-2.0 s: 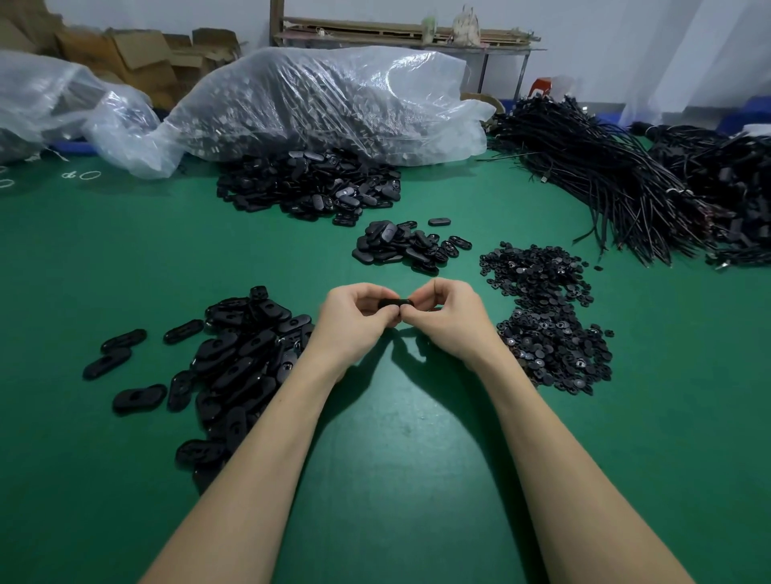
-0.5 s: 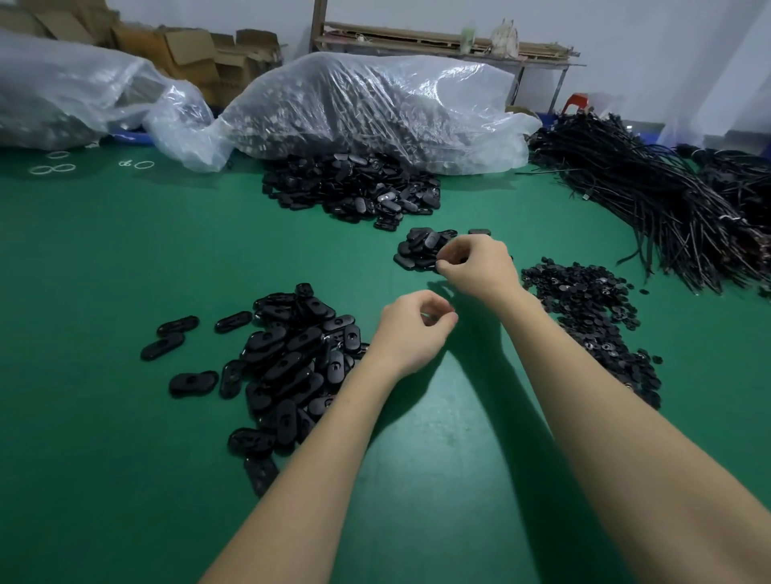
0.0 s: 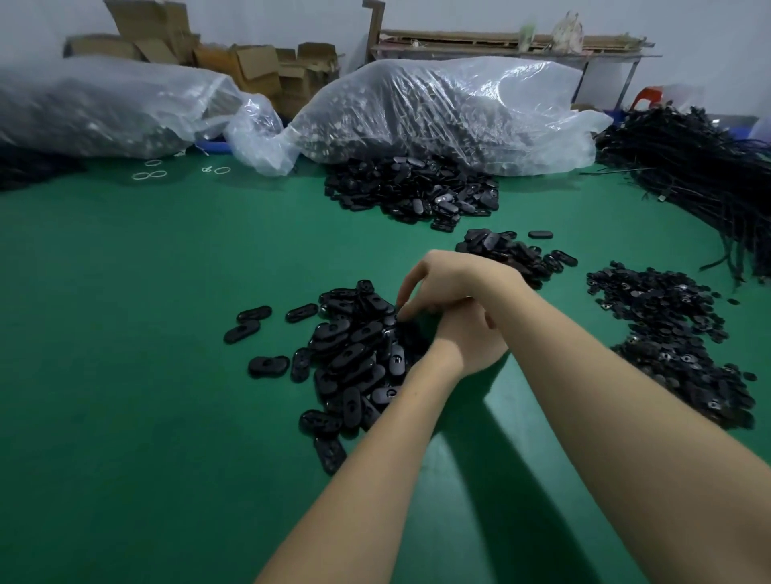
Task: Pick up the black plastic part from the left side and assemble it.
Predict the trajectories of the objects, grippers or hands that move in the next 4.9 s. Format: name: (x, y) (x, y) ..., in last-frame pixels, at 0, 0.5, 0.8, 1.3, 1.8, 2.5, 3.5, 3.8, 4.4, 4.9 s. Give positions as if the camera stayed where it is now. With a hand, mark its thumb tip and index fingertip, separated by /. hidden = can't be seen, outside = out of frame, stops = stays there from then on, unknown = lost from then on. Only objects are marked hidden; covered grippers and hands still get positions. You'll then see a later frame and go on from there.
black oval plastic part: hidden (471, 277) (510, 305) (520, 309) (510, 303) (507, 294) (515, 295) (504, 300) (504, 304) (504, 310)
small black round insert: hidden hidden hidden hidden (581, 331) (520, 296) hidden hidden hidden hidden
left hand: (480, 328)/(471, 311) (509, 310)/(506, 305) (498, 290)/(492, 277) (513, 313)/(513, 301) (508, 320)/(507, 294) (494, 288)/(509, 285) (508, 293)/(523, 287) (505, 308)/(512, 299) (504, 312)/(514, 305) (506, 317)/(515, 310)
right hand: (396, 315)/(396, 307) (474, 267)/(472, 269) (521, 301)/(514, 297) (596, 314)/(595, 316) (578, 331)/(582, 331) (525, 297)/(526, 294) (521, 292)/(532, 289) (518, 301)/(521, 301) (515, 309)/(521, 310) (516, 318)/(519, 314)

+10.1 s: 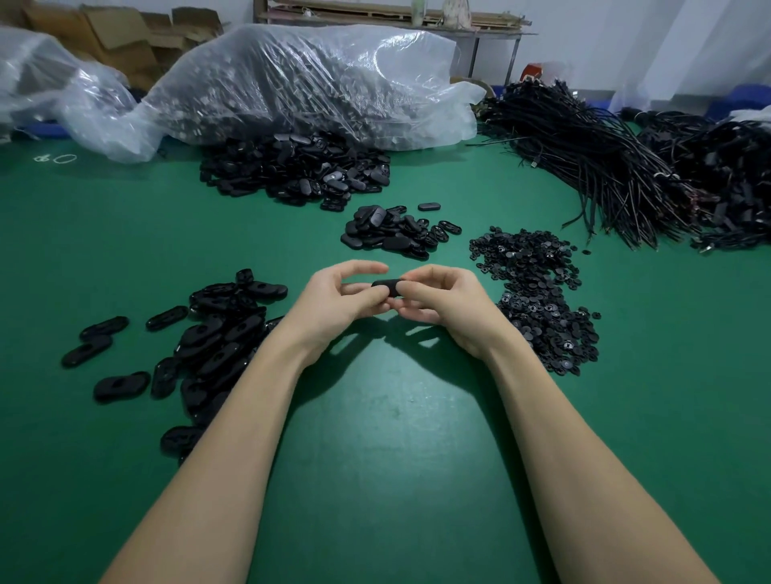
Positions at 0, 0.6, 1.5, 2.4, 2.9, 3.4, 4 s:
black oval plastic part: (388, 288) (392, 274) (394, 273) (394, 271) (396, 272) (389, 284) (388, 287)
left hand: (383, 291)/(388, 273) (388, 279)/(393, 265) (401, 285)/(397, 262) (401, 284)/(398, 260) (402, 285)/(399, 262) (387, 291)/(389, 281) (390, 296)/(393, 286)
right hand: (396, 289)/(400, 284) (408, 269)/(406, 269) (407, 270)/(408, 270) (401, 271)/(404, 269) (400, 276)/(406, 269) (395, 290)/(403, 285) (394, 298)/(402, 291)

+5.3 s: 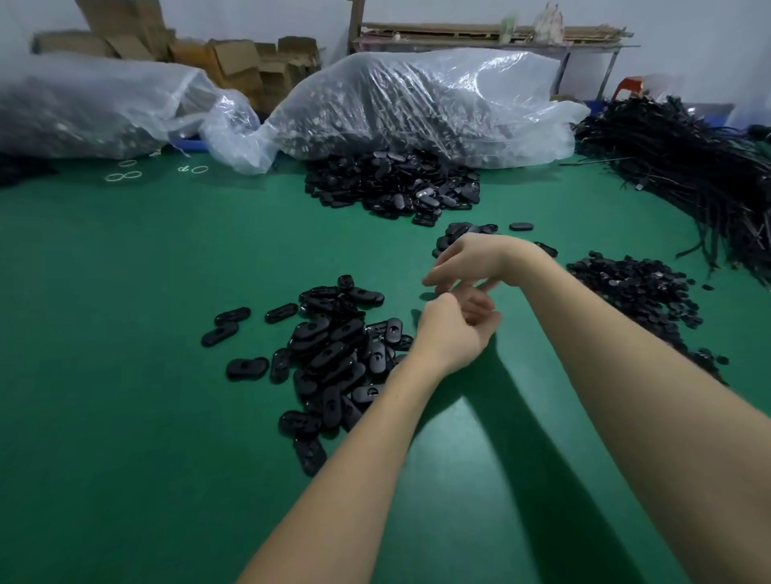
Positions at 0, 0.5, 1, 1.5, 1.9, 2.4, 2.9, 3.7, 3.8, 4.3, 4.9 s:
black oval plastic part: hidden (365, 290) (477, 268) (507, 298) (497, 296) (494, 297) (498, 284) (502, 283) (501, 282) (500, 284) (487, 293)
small black round insert: hidden hidden hidden hidden hidden (582, 334) (512, 284) (509, 282) (507, 283) hidden hidden
right hand: (422, 278)/(429, 283) (380, 289)/(374, 286) (495, 267)/(484, 268) (518, 307)/(515, 307) (585, 336)/(589, 328) (586, 340)/(590, 337) (516, 289)/(513, 285) (513, 286)/(513, 280) (510, 284)/(511, 281) (506, 283)/(507, 281) (496, 295)/(505, 293)

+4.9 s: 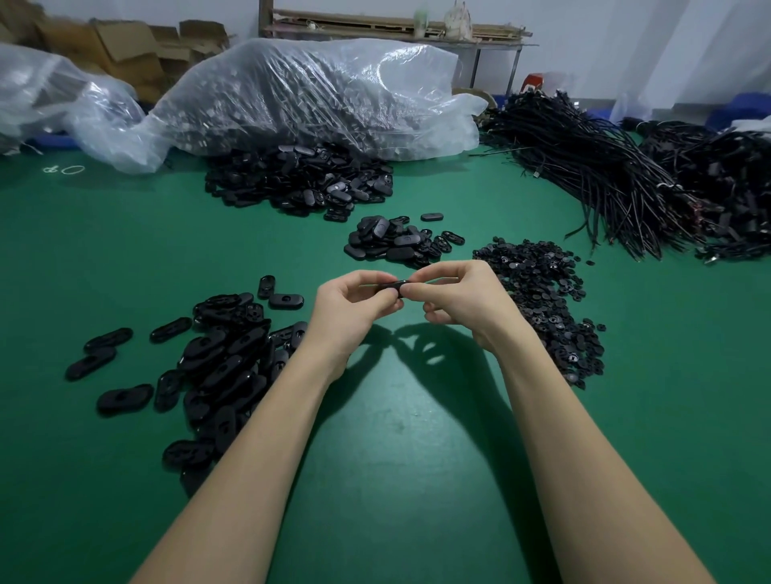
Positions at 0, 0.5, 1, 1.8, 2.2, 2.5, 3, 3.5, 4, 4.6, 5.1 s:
black oval plastic part: (393, 287) (393, 290) (395, 292) (393, 296) (391, 295) (390, 298) (388, 298) (388, 300) (388, 301) (389, 298) (399, 271)
left hand: (395, 295)/(396, 284) (397, 297)/(396, 287) (399, 301)/(399, 288) (397, 305)/(395, 296) (395, 305)/(395, 294) (393, 309)/(395, 298) (390, 306)/(392, 297) (389, 309)/(394, 301) (389, 310)/(393, 300) (389, 307)/(393, 296) (387, 285)/(377, 276)
right hand: (401, 289)/(410, 286) (403, 295)/(408, 292) (403, 298)/(409, 292) (402, 304)/(406, 298) (400, 302)/(406, 297) (398, 305)/(405, 300) (398, 304)/(404, 300) (398, 308)/(404, 304) (398, 308)/(404, 305) (397, 306)/(403, 302) (408, 271)/(409, 268)

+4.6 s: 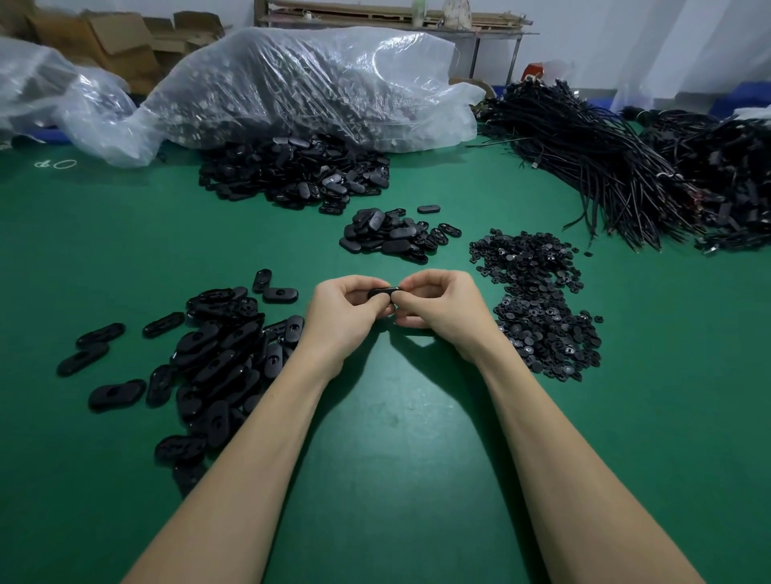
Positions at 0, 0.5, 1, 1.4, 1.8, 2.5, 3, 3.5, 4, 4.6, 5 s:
black oval plastic part: (384, 291) (394, 264) hidden hidden hidden hidden hidden hidden hidden hidden hidden
black oval plastic part: (281, 295) (281, 295) (281, 295) (281, 295) (281, 295) (287, 284) (380, 271) (406, 280) (388, 303) (371, 268) (363, 270)
black oval plastic part: hidden hidden hidden hidden hidden hidden hidden hidden hidden (360, 319) (344, 353)
small black round insert: hidden hidden hidden hidden hidden hidden hidden hidden (466, 302) (421, 290) (389, 281)
left hand: (384, 300)/(388, 289) (381, 278)/(372, 269) (382, 284)/(385, 284) (384, 285)/(387, 285) (381, 293)/(389, 291) (370, 290)/(383, 292) (368, 266)/(374, 259) (402, 287)/(395, 277) (389, 297)/(387, 293) (368, 279)/(359, 273) (367, 278)/(361, 258)
right hand: (392, 299)/(399, 295) (403, 264)/(404, 260) (415, 205)/(412, 204) (400, 263)/(397, 268) (314, 276)/(334, 279) (289, 290)/(287, 283) (382, 282)/(373, 266) (472, 294)/(473, 294) (475, 296)/(464, 296) (392, 303)/(372, 307) (390, 291)/(387, 276)

